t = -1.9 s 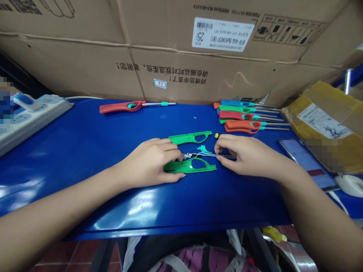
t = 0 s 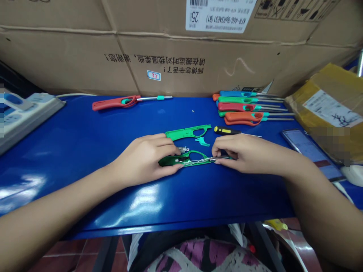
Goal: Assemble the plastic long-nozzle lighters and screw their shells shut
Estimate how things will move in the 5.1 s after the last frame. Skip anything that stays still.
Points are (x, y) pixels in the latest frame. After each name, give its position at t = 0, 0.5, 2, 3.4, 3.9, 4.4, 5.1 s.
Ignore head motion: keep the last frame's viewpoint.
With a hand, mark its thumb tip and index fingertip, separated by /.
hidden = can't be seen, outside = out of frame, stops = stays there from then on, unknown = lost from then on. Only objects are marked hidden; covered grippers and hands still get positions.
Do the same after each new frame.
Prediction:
metal nozzle tube with wires: (221, 157) (215, 158) (208, 159) (202, 161) (202, 161) (203, 162) (199, 164)
left hand: (181, 165)/(180, 156) (182, 167)/(184, 157) (183, 161)/(183, 158) (184, 160)/(185, 156) (188, 158)/(187, 156) (187, 161)/(187, 159) (184, 162)/(185, 158)
right hand: (218, 161)/(218, 159) (220, 157)/(219, 161) (203, 165)/(203, 161) (201, 163)/(196, 162) (199, 165)/(197, 163) (199, 167)/(200, 165) (209, 176)/(209, 179)

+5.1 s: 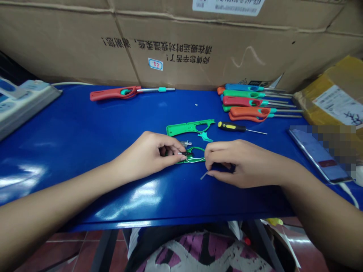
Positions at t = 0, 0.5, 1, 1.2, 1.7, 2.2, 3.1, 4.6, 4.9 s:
metal nozzle tube with wires: (201, 159) (220, 155) (222, 153) (216, 155) (207, 155) (206, 155) stops
teal plastic trigger: (205, 137) (205, 136) (200, 153) stops
right hand: (212, 173)/(212, 175) (214, 142)/(214, 139) (214, 156)/(214, 159) (209, 157)/(210, 159) (208, 154)/(209, 159) (208, 153)/(208, 157) (211, 152)/(210, 157) (211, 155)/(212, 159) (213, 154)/(213, 160)

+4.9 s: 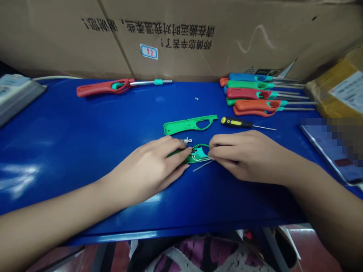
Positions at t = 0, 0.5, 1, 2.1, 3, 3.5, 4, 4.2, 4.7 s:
clear gas tank with valve: (185, 141) (185, 141) (185, 141) (185, 141) (185, 141) (185, 141) (185, 141) (185, 141) (177, 142)
left hand: (188, 166)/(193, 154) (188, 167)/(193, 156) (188, 167)/(195, 155) (188, 167)/(195, 159) (190, 167)/(198, 159) (185, 169)/(198, 164) (184, 169)/(198, 164) (186, 170)/(196, 166) (178, 144)/(179, 135)
right hand: (217, 155)/(216, 162) (214, 157)/(204, 156) (213, 156)/(210, 164) (209, 157)/(208, 159) (214, 163)/(204, 162) (216, 156)/(213, 161) (214, 159)/(214, 163) stops

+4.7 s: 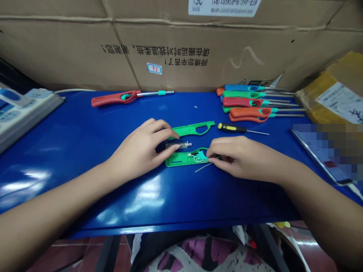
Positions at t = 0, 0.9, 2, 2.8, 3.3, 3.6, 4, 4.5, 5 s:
metal nozzle tube with wires: (205, 160) (206, 159) hidden (268, 153) (267, 152) (267, 153) (267, 153) (267, 152) (263, 151)
clear gas tank with valve: (178, 146) (179, 140) (181, 153) (181, 155) stops
left hand: (179, 147)/(180, 139) (181, 146)/(178, 140) (187, 158)/(192, 154) (188, 160)/(194, 157) stops
right hand: (211, 160)/(212, 165) (212, 160)/(214, 160) (206, 158)/(208, 159) (206, 157)/(206, 160) stops

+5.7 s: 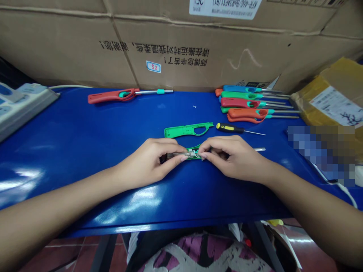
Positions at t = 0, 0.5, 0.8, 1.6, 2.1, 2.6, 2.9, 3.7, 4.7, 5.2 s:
left hand: (186, 158)/(193, 156) (188, 159)/(195, 156) (189, 159)/(196, 156) (189, 157)/(195, 154) (188, 158)/(195, 155) (188, 158)/(192, 156) (188, 156)/(193, 153) (187, 157)/(195, 153) (180, 157)/(185, 155) (182, 151)/(185, 148)
right hand: (202, 155)/(200, 158) (201, 155)/(200, 158) (201, 155)/(199, 158) (202, 152)/(198, 152) (202, 153)/(198, 155) (201, 153)/(198, 154) (203, 152)/(199, 153) (199, 154)/(198, 155) (202, 157)/(192, 152) (203, 158)/(192, 143)

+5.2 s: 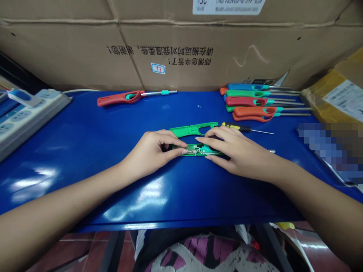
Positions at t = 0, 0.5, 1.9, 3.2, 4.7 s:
left hand: (187, 151)/(190, 147) (188, 148)/(189, 146) (187, 152)/(189, 152) (189, 153)/(192, 148) (182, 156)/(192, 150)

